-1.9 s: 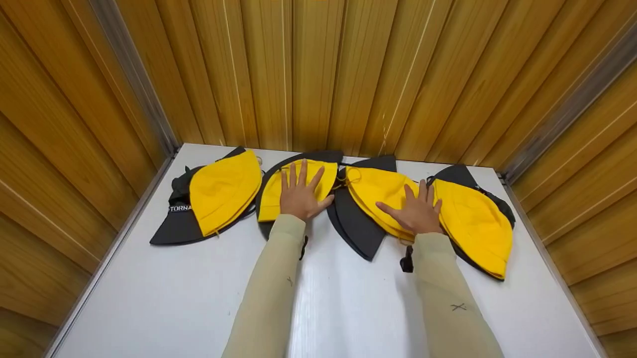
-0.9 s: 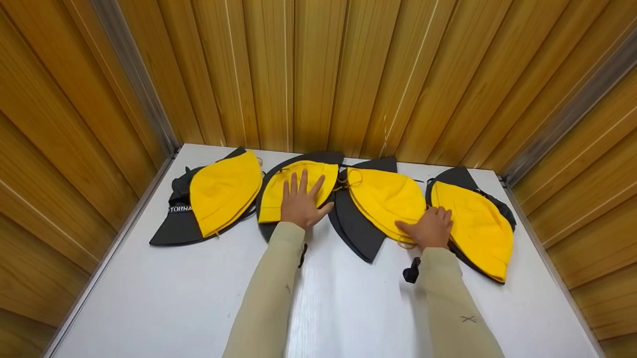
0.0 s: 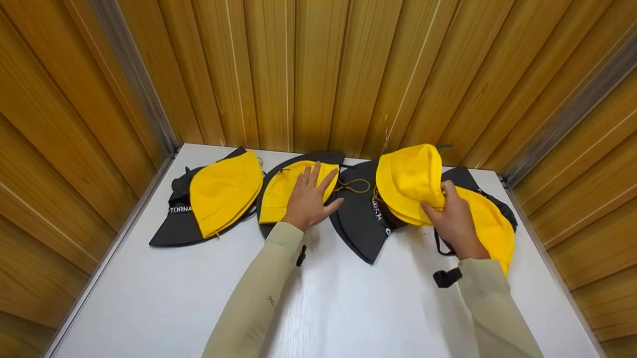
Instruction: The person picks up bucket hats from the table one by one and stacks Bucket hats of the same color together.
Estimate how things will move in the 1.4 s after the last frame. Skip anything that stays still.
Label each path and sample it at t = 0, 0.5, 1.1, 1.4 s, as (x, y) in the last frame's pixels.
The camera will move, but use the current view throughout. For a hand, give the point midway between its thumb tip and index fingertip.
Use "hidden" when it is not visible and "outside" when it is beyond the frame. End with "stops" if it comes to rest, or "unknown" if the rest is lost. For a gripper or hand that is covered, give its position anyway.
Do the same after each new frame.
yellow bucket hat: (409, 183) (399, 179) (378, 189) (362, 182)
left hand: (345, 188) (345, 168) (328, 165) (304, 161)
right hand: (433, 199) (435, 202) (424, 210) (420, 201)

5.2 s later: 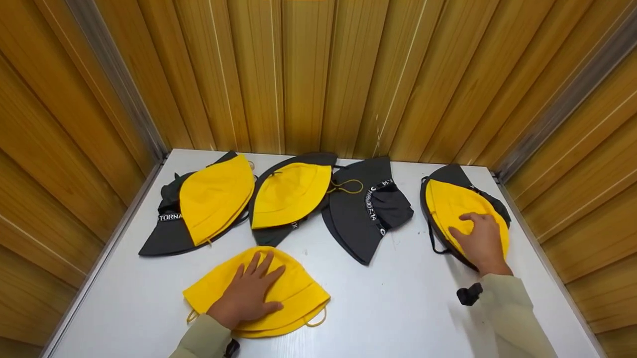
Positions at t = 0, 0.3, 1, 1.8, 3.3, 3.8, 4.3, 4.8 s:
yellow bucket hat: (465, 218) (465, 218) (465, 218) (462, 210) (411, 187) (353, 227) (340, 219) (315, 196)
right hand: (460, 227) (485, 234) (495, 256) (492, 230) (458, 208) (409, 233) (400, 221) (399, 201)

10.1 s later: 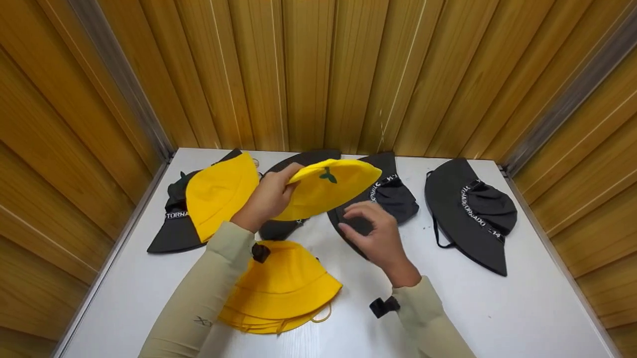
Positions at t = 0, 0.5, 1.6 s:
yellow bucket hat: (323, 187) (337, 209) (309, 172)
left hand: (312, 184) (322, 203) (251, 168)
right hand: (346, 225) (373, 205) (381, 186)

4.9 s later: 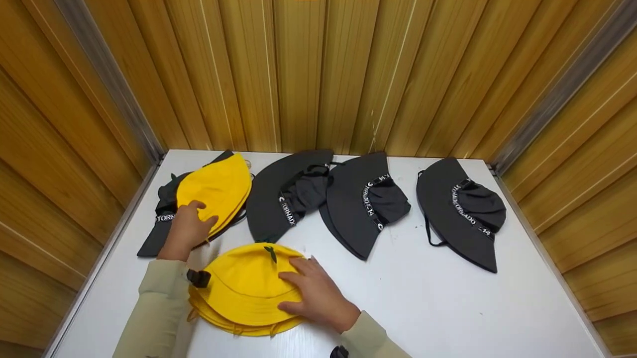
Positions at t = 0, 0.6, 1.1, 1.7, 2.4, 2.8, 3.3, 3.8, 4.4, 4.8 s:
yellow bucket hat: (214, 193) (214, 193) (217, 194) (220, 194) (229, 183) (247, 169) (282, 180) (303, 206) (312, 187) (307, 173)
left hand: (216, 216) (196, 205) (188, 208) (203, 210) (212, 182) (235, 171) (273, 187) (290, 209) (263, 195) (246, 178)
right hand: (283, 293) (283, 294) (283, 294) (283, 294) (283, 294) (285, 287) (332, 219) (357, 194) (374, 190) (383, 180)

